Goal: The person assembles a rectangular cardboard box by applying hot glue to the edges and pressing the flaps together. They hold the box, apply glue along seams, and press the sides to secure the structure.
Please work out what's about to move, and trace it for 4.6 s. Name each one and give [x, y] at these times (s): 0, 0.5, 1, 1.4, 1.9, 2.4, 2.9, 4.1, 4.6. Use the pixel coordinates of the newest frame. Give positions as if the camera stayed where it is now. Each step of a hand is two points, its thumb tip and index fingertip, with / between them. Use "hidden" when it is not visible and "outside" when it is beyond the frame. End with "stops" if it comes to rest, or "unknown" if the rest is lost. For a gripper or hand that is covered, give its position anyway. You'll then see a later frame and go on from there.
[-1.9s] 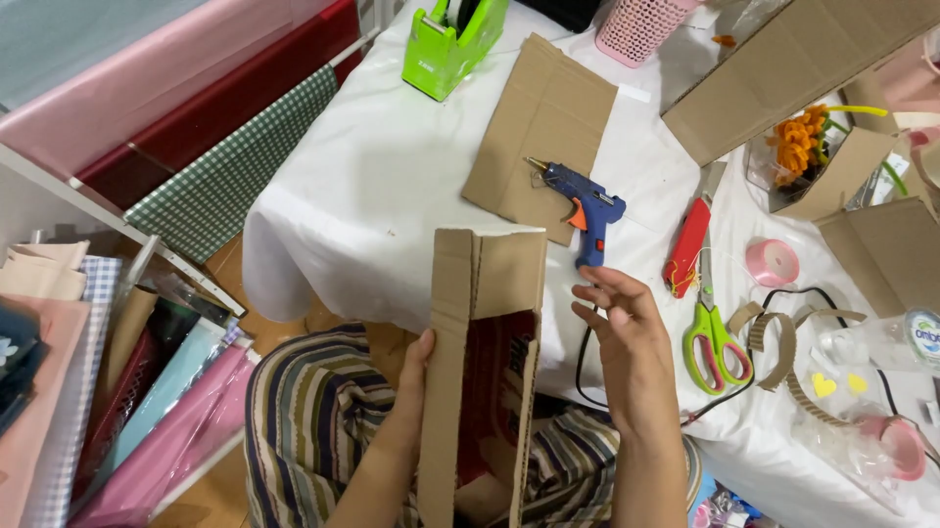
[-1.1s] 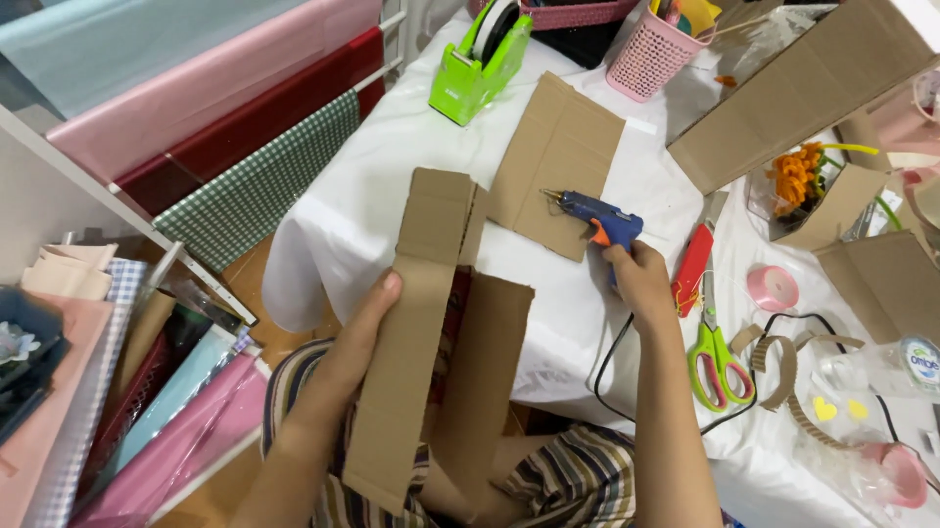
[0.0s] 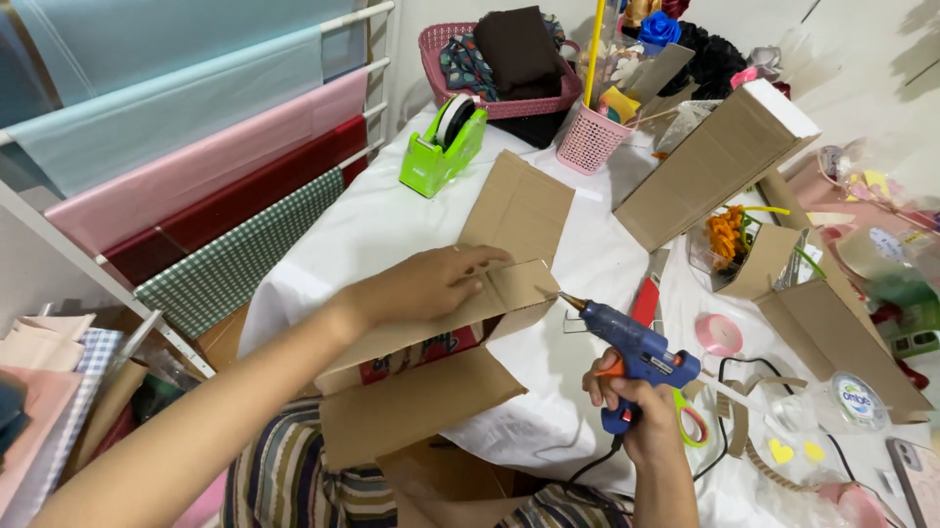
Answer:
long open cardboard box: [433, 352] [430, 357] [428, 355] [428, 357] [428, 356] [428, 357] [428, 358] [452, 369] [468, 371]
blue hot glue gun: [633, 353] [602, 366] [586, 357] [589, 348] [606, 344] [613, 343] [620, 344] [558, 262] [563, 269]
left hand: [478, 281]/[510, 261] [478, 315]/[500, 289] [481, 312]/[503, 283] [481, 312]/[502, 285] [478, 311]/[500, 284] [480, 314]/[502, 285] [474, 315]/[499, 291] [494, 299]/[509, 255] [502, 314]/[527, 254]
right hand: [614, 383]/[601, 368] [584, 386]/[574, 378] [572, 381]/[558, 370] [574, 375]/[571, 373] [589, 373]/[586, 369] [592, 372]/[597, 371] [602, 374]/[604, 373] [520, 310]/[549, 255] [493, 297]/[538, 246]

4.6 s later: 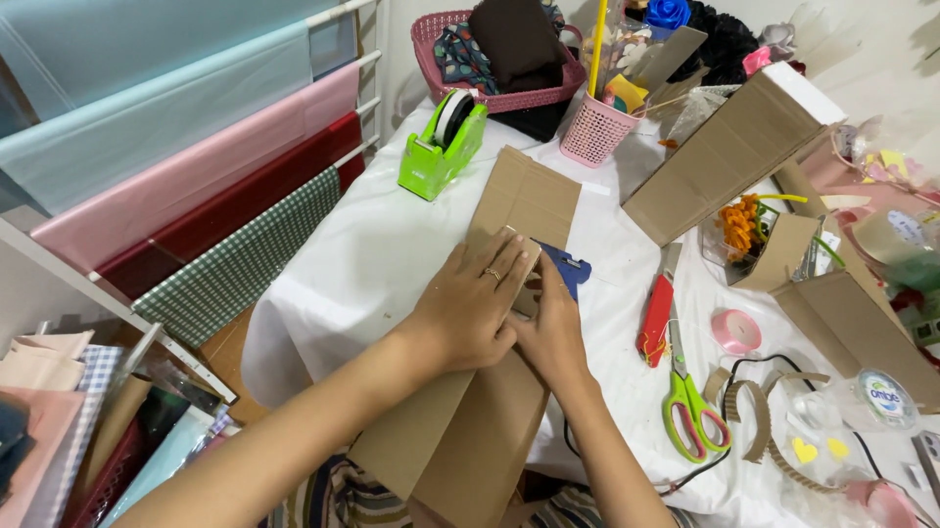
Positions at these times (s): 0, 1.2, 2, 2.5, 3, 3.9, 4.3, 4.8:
left hand: [501, 323]/[525, 259] [505, 284]/[529, 255] [504, 290]/[527, 263] [506, 293]/[527, 264] [505, 285]/[521, 250] [400, 310]/[381, 259] [406, 305]/[389, 255] [423, 296]/[407, 247]
right hand: [491, 306]/[536, 249] [506, 307]/[538, 260] [504, 300]/[530, 266] [504, 300]/[531, 264] [554, 327]/[571, 288] [542, 458]/[544, 402] [544, 455]/[514, 407] [575, 485]/[516, 402]

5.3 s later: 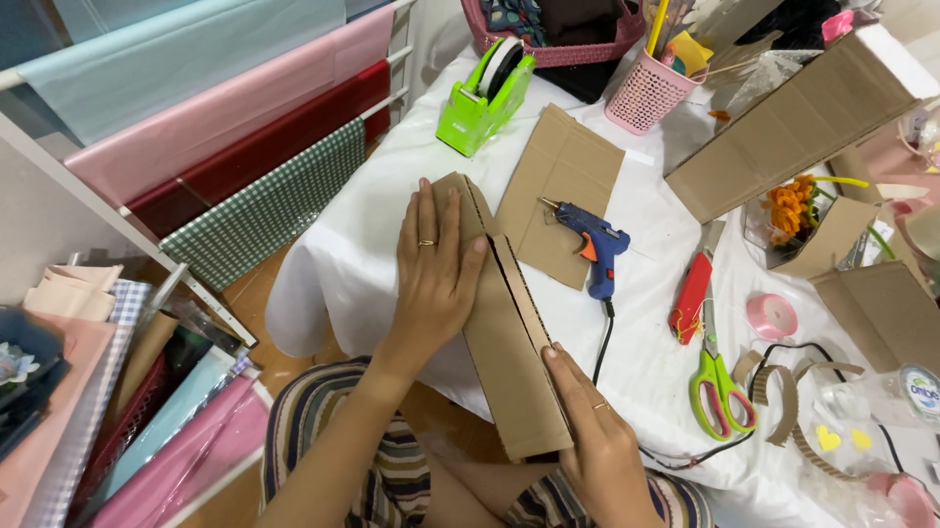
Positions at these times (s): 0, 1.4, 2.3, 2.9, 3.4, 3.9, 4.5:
long open cardboard box: [492, 323] [493, 315] [498, 305] stops
left hand: [477, 246]/[452, 190] [493, 254]/[485, 180] [505, 236]/[499, 178] [501, 239]/[482, 172] [492, 235]/[478, 178] stops
right hand: [599, 444]/[553, 356] [574, 445]/[540, 358] [564, 427]/[557, 410] [546, 427]/[549, 403] [532, 432]/[532, 422] stops

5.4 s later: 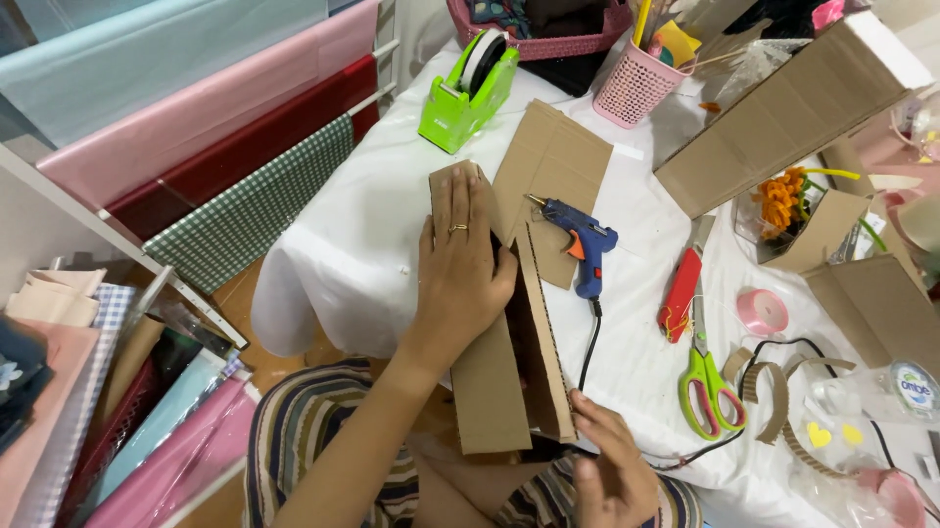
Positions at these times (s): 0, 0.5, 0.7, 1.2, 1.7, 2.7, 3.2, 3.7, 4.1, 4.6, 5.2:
long open cardboard box: [496, 315] [503, 313] [505, 315] [507, 322] [514, 324] stops
blue hot glue gun: [585, 235] [580, 232] [593, 229] [672, 265] [649, 276] [649, 284] [664, 293] [674, 319] [671, 337] [682, 338] [694, 359]
left hand: [499, 248]/[477, 178] [489, 251]/[472, 178] [492, 254]/[475, 182] [513, 247]/[476, 187] [546, 252]/[483, 191] [554, 259]/[484, 191] [558, 263]/[483, 190] [546, 260]/[481, 189] [543, 263]/[482, 186] [551, 262]/[480, 185] [566, 274]/[478, 183]
right hand: [579, 457]/[576, 420] [573, 270]/[601, 255] [592, 272]/[593, 263] [641, 305]/[638, 277] [613, 294]/[624, 312] [634, 316]/[628, 320] [650, 332]/[643, 338] [657, 353]/[653, 362] [658, 369]/[648, 372] [670, 378]/[670, 378] [682, 400]/[680, 400]

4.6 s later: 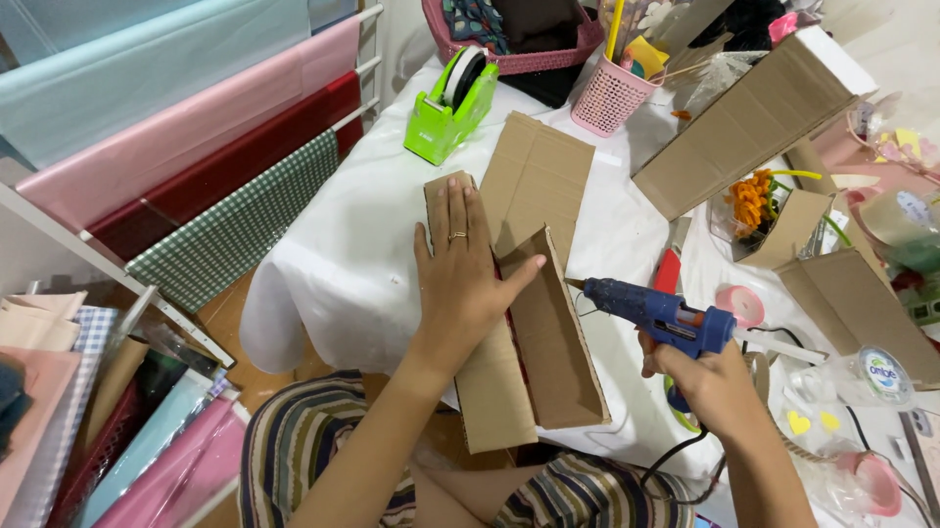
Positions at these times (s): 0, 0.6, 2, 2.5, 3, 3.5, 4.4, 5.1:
blue hot glue gun: [665, 321] [677, 341] [707, 425] [719, 436] [732, 472] [734, 487] [827, 405] [572, 240]
left hand: [540, 258]/[470, 187] [554, 269]/[468, 185] [508, 243]/[467, 186] [496, 247]/[463, 185] stops
right hand: [657, 363]/[657, 363] [669, 384]/[668, 384] [683, 452]/[667, 443] [692, 489]/[688, 492] outside/[689, 515] [698, 527]/[699, 527] [813, 460]/[778, 394] [588, 259]/[593, 256]

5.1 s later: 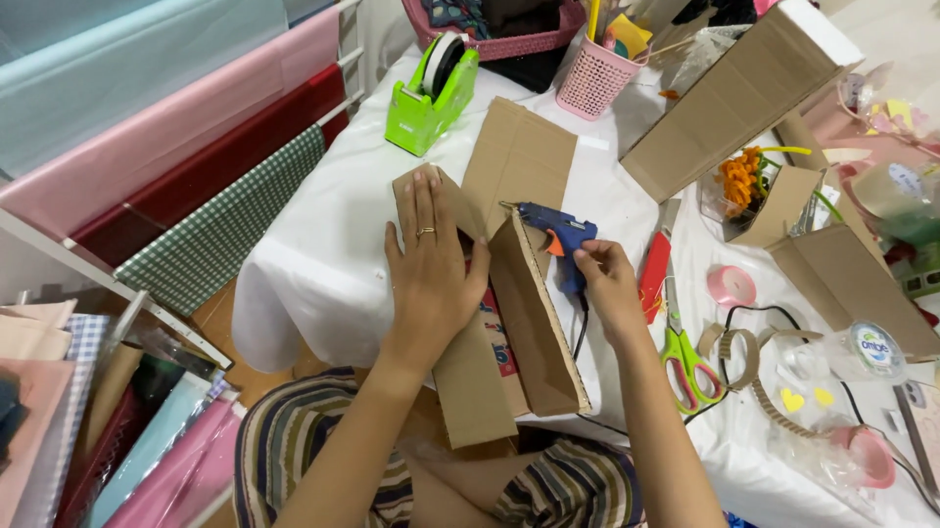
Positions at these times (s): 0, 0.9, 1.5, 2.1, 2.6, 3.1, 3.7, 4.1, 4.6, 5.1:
left hand: [481, 244]/[436, 180] [456, 241]/[435, 174] [455, 240]/[436, 180] [467, 241]/[446, 177] [504, 224]/[467, 179] [530, 222]/[487, 179] [529, 221]/[486, 180] [491, 223]/[470, 176] [457, 340]/[450, 286] [464, 357]/[439, 296]
right hand: [579, 251]/[585, 248] [547, 402]/[562, 355] [550, 439]/[528, 372] [531, 409]/[523, 357] [540, 414]/[536, 349] [537, 396]/[549, 363] [552, 402]/[552, 397] [540, 417]/[537, 411] [465, 462]/[473, 430] [454, 457]/[486, 383]

